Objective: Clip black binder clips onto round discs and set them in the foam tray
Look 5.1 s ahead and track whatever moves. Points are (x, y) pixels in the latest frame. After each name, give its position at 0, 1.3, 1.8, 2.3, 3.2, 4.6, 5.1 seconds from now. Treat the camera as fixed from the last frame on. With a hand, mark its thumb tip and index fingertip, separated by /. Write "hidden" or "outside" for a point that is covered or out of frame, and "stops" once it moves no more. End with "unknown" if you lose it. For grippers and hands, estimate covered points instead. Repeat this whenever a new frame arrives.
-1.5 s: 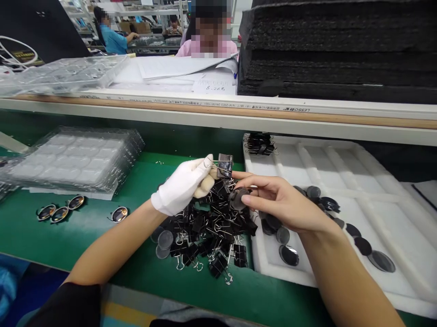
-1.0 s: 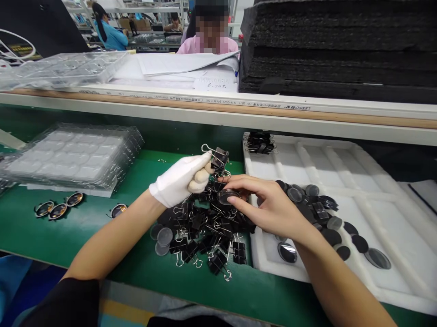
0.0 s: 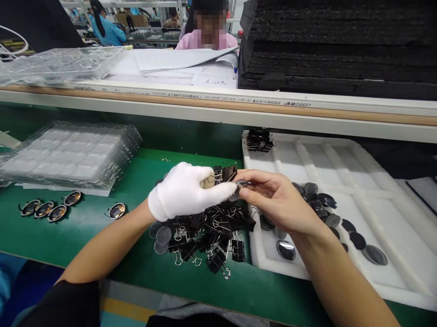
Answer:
dark round disc: (240, 187) (185, 157) (181, 164) (177, 166) (200, 185) (178, 165) (174, 163)
black binder clip: (228, 174) (170, 166) (174, 169) (173, 168) (199, 171) (184, 163) (180, 161)
left hand: (226, 183)/(199, 191) (170, 133)/(166, 144) (165, 147)/(166, 141) (166, 148)/(168, 142) (193, 156)/(187, 168) (165, 141)/(162, 144) (160, 141)/(161, 144)
right hand: (236, 192)/(232, 185) (184, 168)/(183, 158) (178, 172)/(179, 163) (173, 173)/(176, 163) (195, 179)/(196, 164) (182, 172)/(176, 161) (177, 168)/(172, 161)

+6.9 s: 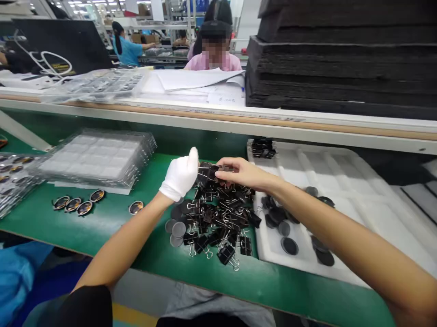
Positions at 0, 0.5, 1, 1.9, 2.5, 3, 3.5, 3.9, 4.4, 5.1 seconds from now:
dark round disc: (218, 172) (288, 156) (274, 157) hidden hidden hidden hidden hidden hidden hidden
black binder clip: (212, 172) (280, 155) (268, 157) hidden hidden hidden hidden hidden hidden hidden
dark round disc: hidden hidden hidden (284, 189) (263, 197) (231, 209) (238, 206) (249, 204) (238, 206) (249, 191)
black-rimmed round part with orange center: (136, 208) (136, 208) (136, 208) hidden hidden (143, 211) (155, 208) (158, 208) (195, 204) (253, 191)
left hand: (197, 151)/(198, 169) (180, 165)/(185, 163) (178, 171)/(183, 168) (174, 175)/(175, 169) (166, 184)/(170, 181) (154, 216)/(146, 207) (164, 207)/(158, 195) (161, 214)/(157, 202) (196, 210)/(188, 196) (240, 212)/(227, 190)
right hand: (212, 173)/(214, 176) (273, 158)/(270, 153) (269, 160)/(269, 154) (284, 190)/(278, 188) unknown

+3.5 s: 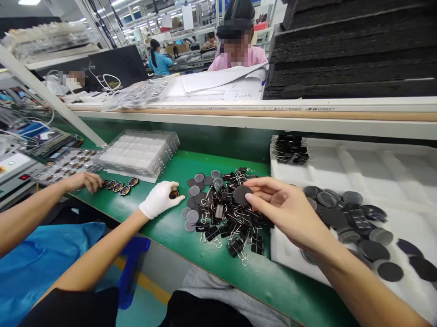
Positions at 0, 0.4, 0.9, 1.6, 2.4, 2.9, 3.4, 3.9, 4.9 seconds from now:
dark round disc: (243, 196) (253, 195) (240, 195) (256, 184) (263, 184) (263, 193) (280, 169) (246, 162) (212, 164)
black-rimmed round part with orange center: (173, 194) (176, 195) (204, 192) (255, 181) (264, 179) (261, 187) (277, 167) (243, 160) (211, 161)
black binder clip: hidden hidden hidden hidden (253, 172) (252, 191) (259, 174) (202, 166) (204, 168)
left hand: (182, 196)/(177, 185) (179, 201)/(177, 191) (207, 200)/(201, 186) (247, 204)/(238, 184) (237, 166)/(233, 184) (244, 199)/(221, 188) (241, 180)/(222, 181) (202, 162)/(187, 171) (199, 150)/(200, 143)
right hand: (243, 195)/(242, 187) (255, 195)/(253, 186) (251, 199)/(246, 199) (256, 181)/(252, 175) (266, 185)/(261, 177) (263, 190)/(259, 185) (285, 167)/(284, 160) (243, 165)/(242, 157) (215, 168)/(209, 162)

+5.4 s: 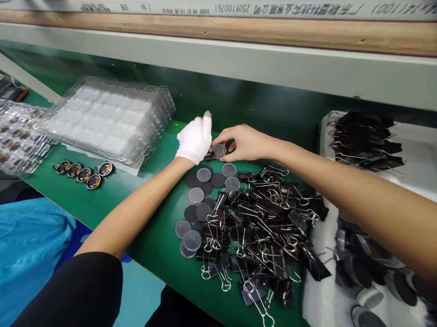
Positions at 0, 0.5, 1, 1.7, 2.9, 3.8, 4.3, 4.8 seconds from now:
dark round disc: (218, 151) (218, 151) (221, 149) (214, 154) (246, 214) (243, 223) (250, 205) (253, 212)
black-rimmed round part with orange center: (218, 152) (218, 152) (221, 150) (214, 155) (245, 217) (243, 226) (250, 207) (253, 213)
black binder clip: (210, 154) (210, 154) (212, 152) (202, 155) (232, 205) (234, 217) (229, 198) (235, 200)
black binder clip: hidden hidden hidden (248, 181) hidden (252, 233) (287, 215) (273, 221)
left hand: (205, 128)/(207, 112) (206, 128)/(208, 112) (201, 111)/(207, 121) (201, 138)/(198, 160) (239, 216)/(225, 216) (238, 228)/(213, 230) (229, 194)/(229, 192) (240, 201)/(228, 196)
right hand: (224, 158)/(210, 151) (220, 160)/(211, 150) (223, 157)/(211, 146) (250, 181)/(243, 182) (224, 247)/(232, 218) (252, 266)/(248, 207) (321, 231)/(310, 206) (296, 231)/(289, 209)

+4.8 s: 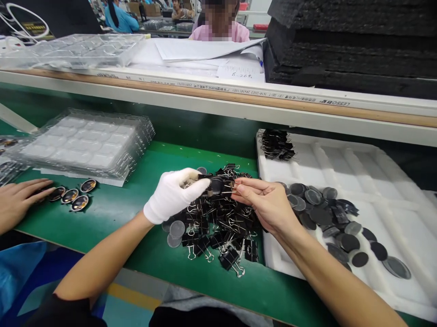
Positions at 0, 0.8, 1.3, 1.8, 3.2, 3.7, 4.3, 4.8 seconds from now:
dark round disc: (215, 186) (219, 189) (271, 192) (284, 154) hidden hidden hidden hidden
black-rimmed round part with orange center: (215, 187) (219, 190) (270, 194) hidden hidden hidden hidden hidden
black binder clip: (204, 183) (210, 187) (259, 191) (278, 152) hidden hidden hidden hidden
black binder clip: (226, 188) (231, 193) (281, 194) (290, 157) hidden hidden hidden hidden
dark round disc: hidden hidden hidden hidden (292, 204) (274, 208) (261, 182) (255, 180)
black-rimmed round part with orange center: hidden hidden hidden hidden (149, 194) (156, 188) (238, 180) (249, 177)
left hand: (206, 180)/(200, 183) (213, 183)/(207, 189) (268, 190)/(255, 194) (283, 159)/(279, 152) (150, 220)/(140, 191) (160, 182)/(158, 184) (238, 167)/(226, 172) (257, 176)/(248, 168)
right hand: (236, 187)/(235, 181) (242, 193)/(239, 186) (299, 203)/(295, 186) (312, 197)/(305, 188) (300, 199)/(278, 198) (279, 198)/(255, 205) (262, 197)/(259, 188) (256, 193)/(263, 178)

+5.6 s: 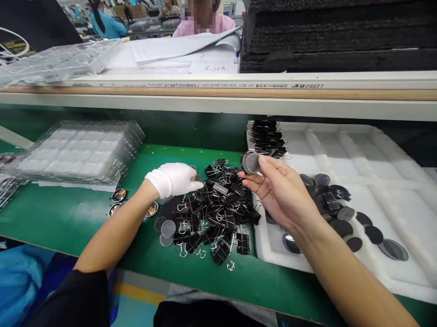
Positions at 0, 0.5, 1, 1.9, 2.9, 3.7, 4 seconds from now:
dark round disc: (252, 163) (238, 178) (240, 183) (255, 165) (274, 154) (242, 190) (243, 188)
black-rimmed round part with orange center: (250, 163) (236, 179) (239, 184) (254, 166) (272, 155) (239, 191) (241, 189)
black binder clip: hidden (206, 175) (229, 175) (241, 174) (272, 168) (247, 205) (247, 203)
left hand: (202, 183)/(187, 186) (206, 167)/(190, 173) (221, 174)/(201, 185) (230, 183)/(218, 195) (191, 188)/(182, 193) (221, 191)/(197, 192) (222, 187)/(196, 190)
right hand: (256, 156)/(250, 160) (237, 180)/(233, 173) (239, 184)/(234, 176) (251, 163)/(252, 161) (274, 146)/(269, 152) (239, 191)/(234, 184) (240, 185)/(233, 180)

